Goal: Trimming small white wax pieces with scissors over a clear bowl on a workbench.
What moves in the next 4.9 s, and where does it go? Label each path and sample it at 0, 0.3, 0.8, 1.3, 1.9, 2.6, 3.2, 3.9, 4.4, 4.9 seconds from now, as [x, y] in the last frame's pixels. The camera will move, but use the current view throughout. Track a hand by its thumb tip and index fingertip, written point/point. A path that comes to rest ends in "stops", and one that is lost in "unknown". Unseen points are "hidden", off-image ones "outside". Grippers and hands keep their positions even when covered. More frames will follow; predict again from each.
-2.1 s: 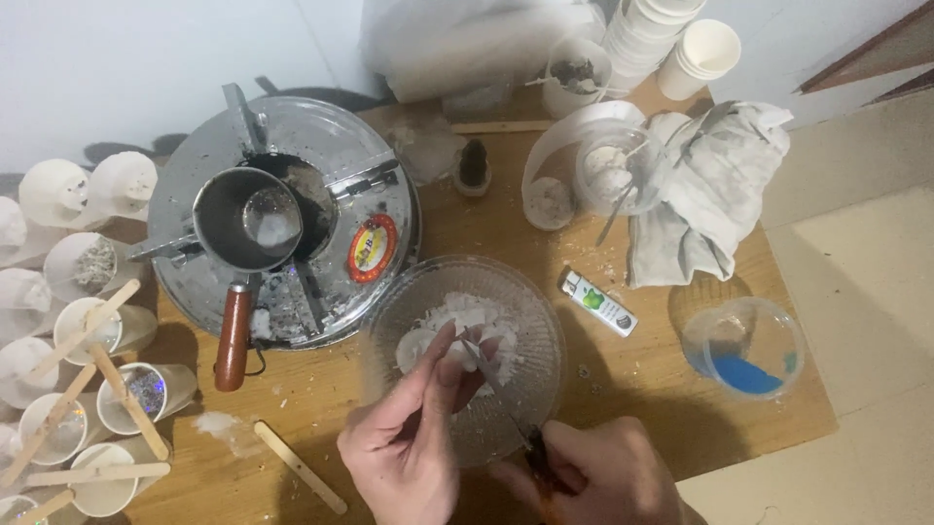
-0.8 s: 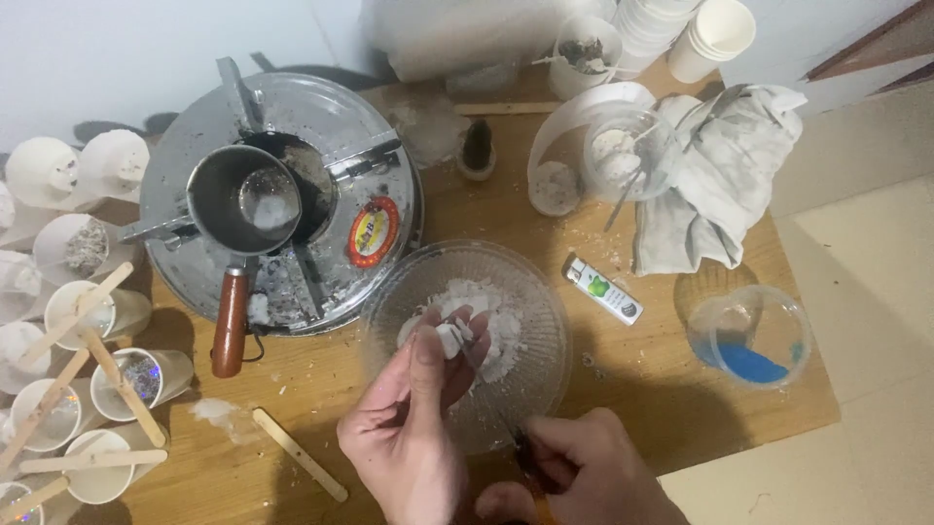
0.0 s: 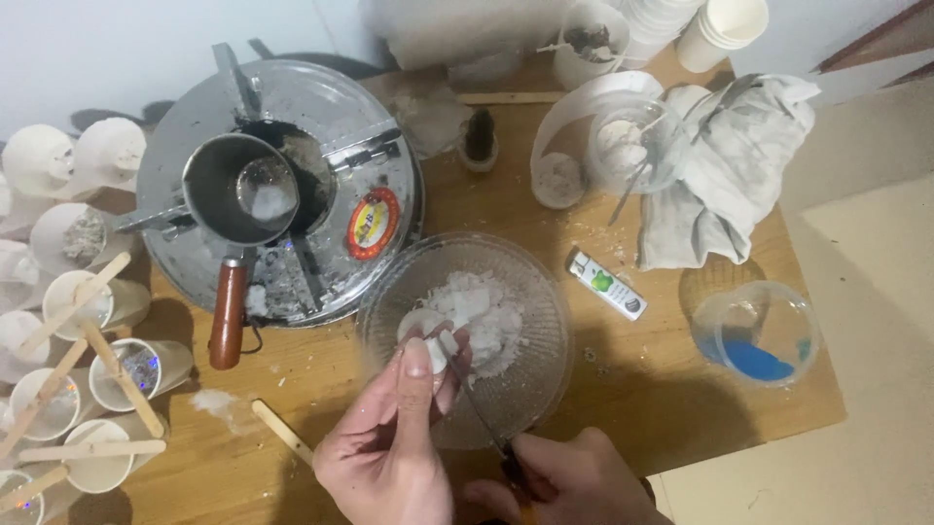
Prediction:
small white wax piece: [435, 353] [435, 359] [440, 353] [435, 347] [440, 352] [440, 347] [440, 341] [437, 336] [433, 334] [443, 327]
left hand: [418, 350]/[426, 331] [416, 358]/[420, 332] [421, 349]/[451, 373] [415, 347]/[417, 322] [417, 355]/[442, 354] [420, 351]/[430, 327] [424, 342]/[451, 353] [419, 349]/[440, 338] [419, 342]/[428, 321] [431, 341]/[441, 311]
right hand: [477, 495]/[545, 495] [475, 515]/[552, 497] [473, 495]/[536, 495] [473, 488]/[538, 484] [482, 504]/[539, 494] [483, 500]/[548, 489] [483, 481]/[547, 481] [474, 504]/[549, 488] [480, 487]/[552, 484] [485, 495]/[558, 479]

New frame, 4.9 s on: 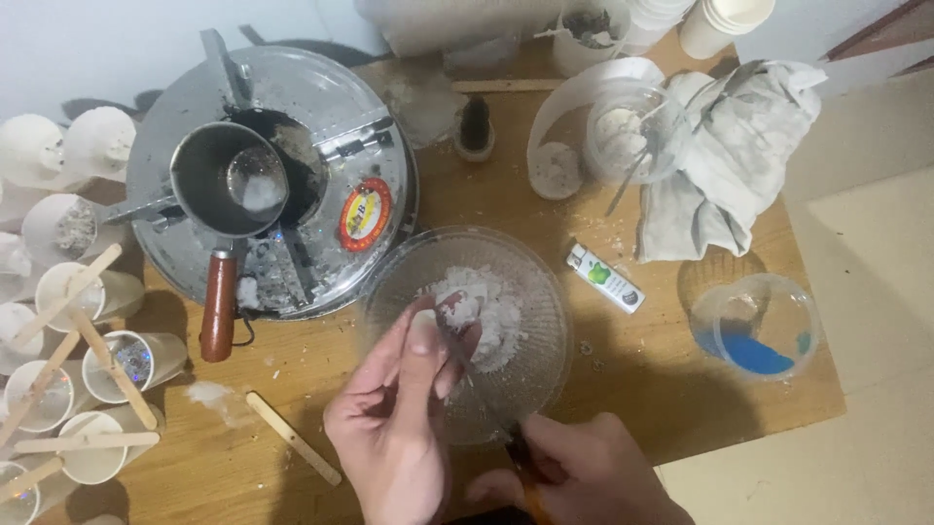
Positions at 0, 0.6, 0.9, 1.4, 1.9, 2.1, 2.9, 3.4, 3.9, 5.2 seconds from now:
orange-handled scissors: [512, 436] [549, 386] [549, 387] [551, 385] [550, 391] [550, 383] [555, 392] [550, 406] [546, 421] [538, 426]
small white wax piece: [435, 321] [455, 339] [454, 349] [449, 346] [447, 346] [447, 339] [453, 327] [456, 336] [457, 346] [455, 336]
left hand: [423, 335]/[434, 305] [421, 334]/[459, 310] [421, 339]/[464, 313] [425, 335]/[465, 343] [425, 333]/[463, 309] [424, 326]/[464, 319] [446, 345]/[459, 295] [442, 353]/[454, 306] [443, 364]/[456, 317] [446, 346]/[458, 316]
right hand: [481, 489]/[554, 473] [555, 404]/[614, 428] [549, 405]/[620, 434] [552, 411]/[615, 435] [548, 410]/[617, 430] [550, 410]/[609, 428] [535, 437]/[610, 432] [528, 457]/[597, 448] [520, 466]/[587, 451] [501, 492]/[583, 467]

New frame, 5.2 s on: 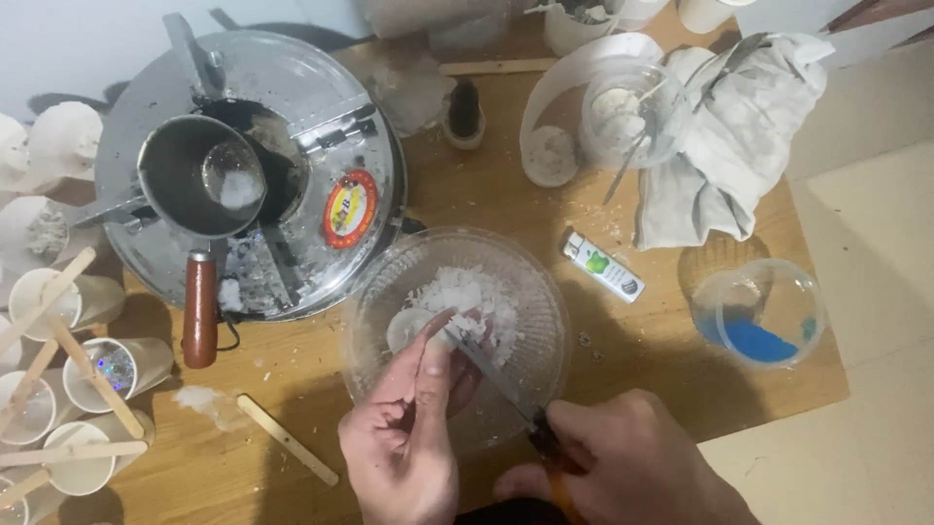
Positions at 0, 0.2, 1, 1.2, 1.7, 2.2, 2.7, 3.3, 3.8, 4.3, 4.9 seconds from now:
orange-handled scissors: [537, 423] [537, 422] [536, 424] [536, 423] [541, 423] [541, 422] [529, 430] [528, 431] [521, 436] stops
left hand: [439, 348]/[451, 315] [438, 347]/[460, 313] [442, 346]/[466, 314] [440, 343]/[459, 313] [443, 351]/[478, 358] [423, 341]/[473, 359] [411, 340]/[478, 338] [413, 338]/[465, 390] [414, 333]/[476, 358] [429, 334]/[462, 320] [417, 336]/[450, 315]
right hand: [501, 492]/[584, 464] [502, 482]/[581, 458] [503, 476]/[580, 461] [502, 478]/[580, 459] [503, 478]/[585, 457] [501, 473]/[580, 454] [494, 465]/[577, 465] [499, 476]/[572, 463] [494, 475]/[564, 473] [498, 485]/[575, 476] [496, 494]/[560, 483]

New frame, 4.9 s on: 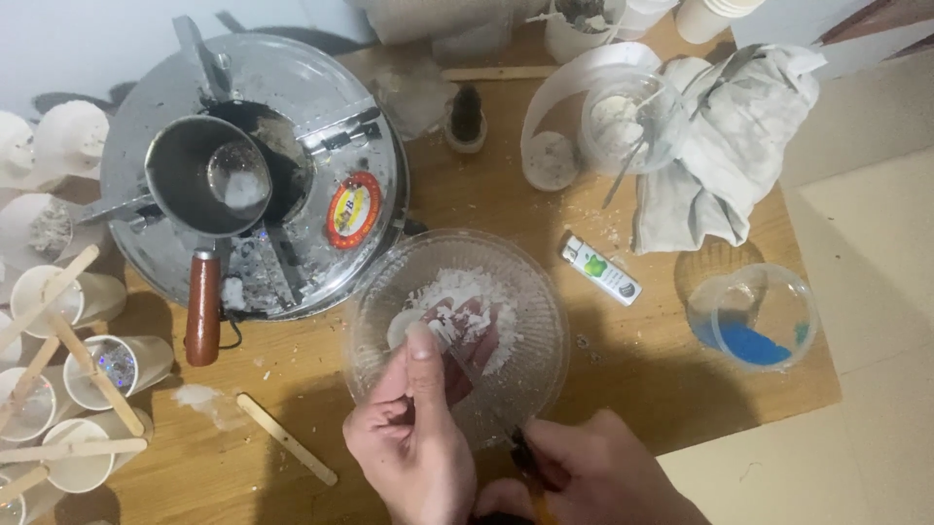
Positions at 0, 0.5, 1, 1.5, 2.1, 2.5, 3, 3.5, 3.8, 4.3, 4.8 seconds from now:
small white wax piece: [438, 338] [442, 340] [438, 344] [446, 344] [447, 343] [458, 335] [449, 334] [446, 336] [444, 337] [442, 337] [458, 336]
left hand: [418, 336]/[451, 317] [422, 338]/[449, 323] [421, 342]/[453, 323] [432, 339]/[456, 318] [429, 338]/[483, 335] [443, 333]/[457, 298] [427, 331]/[462, 300] [425, 335]/[452, 301] [423, 337]/[449, 303] [423, 341]/[450, 306] [442, 329]/[471, 298]
right hand: [494, 495]/[557, 485] [496, 499]/[564, 486] [486, 501]/[562, 484] [492, 488]/[568, 477] [487, 503]/[575, 482] [494, 471]/[569, 467] [482, 499]/[576, 476] [477, 501]/[573, 480] [481, 492]/[567, 484] [489, 494]/[573, 483] [487, 489]/[579, 468]

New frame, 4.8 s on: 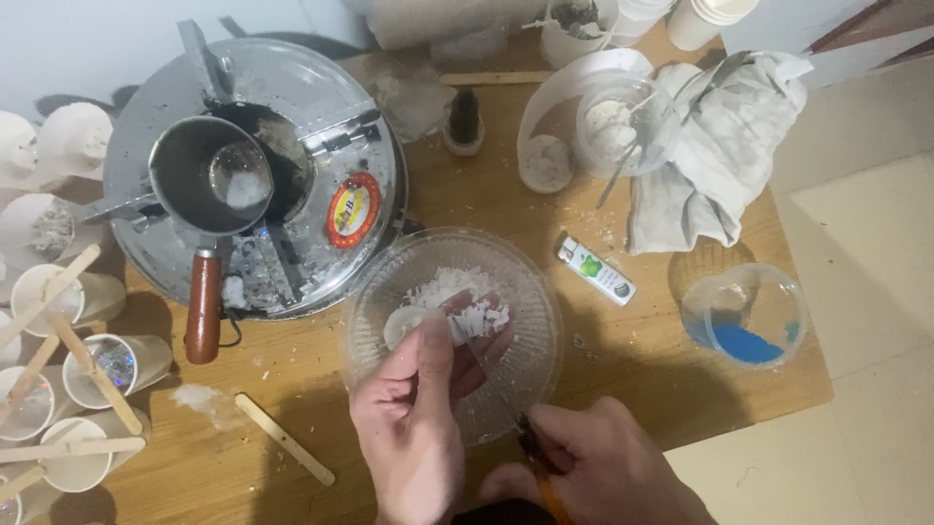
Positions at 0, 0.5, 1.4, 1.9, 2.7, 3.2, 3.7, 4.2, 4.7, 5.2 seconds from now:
orange-handled scissors: [524, 429] [521, 428] [519, 427] [517, 426] [577, 424] [577, 416] [563, 418] [553, 419] [525, 437] [521, 440]
small white wax piece: [455, 331] [452, 325] [455, 326] [450, 323] [442, 338] [455, 347] [468, 355] [484, 362] [464, 346] [463, 352]
left hand: [440, 324]/[468, 294] [428, 320]/[475, 301] [430, 321]/[475, 295] [429, 318]/[469, 292] [465, 341]/[470, 314] [459, 351]/[456, 307] [462, 367]/[462, 365] [466, 365]/[466, 388] [447, 344]/[447, 376] [449, 351]/[441, 382]
right hand: [484, 485]/[574, 464] [478, 493]/[577, 466] [478, 490]/[576, 469] [479, 484]/[567, 467] [547, 477]/[631, 452] [541, 482]/[624, 453] [524, 483]/[620, 446] [514, 479]/[604, 449] [491, 487]/[570, 479] [525, 496]/[571, 483]

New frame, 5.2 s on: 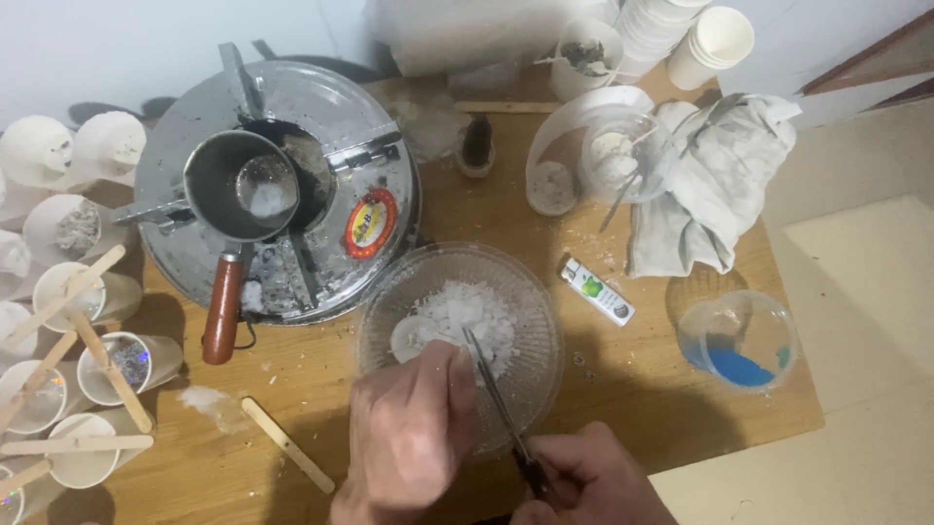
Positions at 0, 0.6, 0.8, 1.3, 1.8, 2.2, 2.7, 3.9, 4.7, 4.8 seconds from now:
orange-handled scissors: [524, 456] [506, 460] [503, 461] [501, 461] [513, 455] [517, 457] [516, 456] [515, 454] stops
small white wax piece: [474, 365] [454, 373] [451, 373] [447, 370] [458, 369] [458, 373] [461, 368] [456, 355] stops
left hand: [462, 363]/[452, 394] [448, 385]/[445, 398] [446, 390]/[439, 410] [439, 386]/[441, 383] [443, 385]/[441, 406] [440, 381]/[437, 407] [443, 373]/[437, 406] [440, 362]/[441, 381] [449, 356]/[444, 386] [447, 356]/[441, 387]
right hand: [526, 513]/[572, 500] outside/[562, 507] [476, 522]/[549, 509] outside/[553, 514] outside/[570, 503] [496, 524]/[580, 504] [502, 522]/[578, 499] [489, 521]/[574, 500] [483, 507]/[577, 485] [484, 508]/[575, 490]

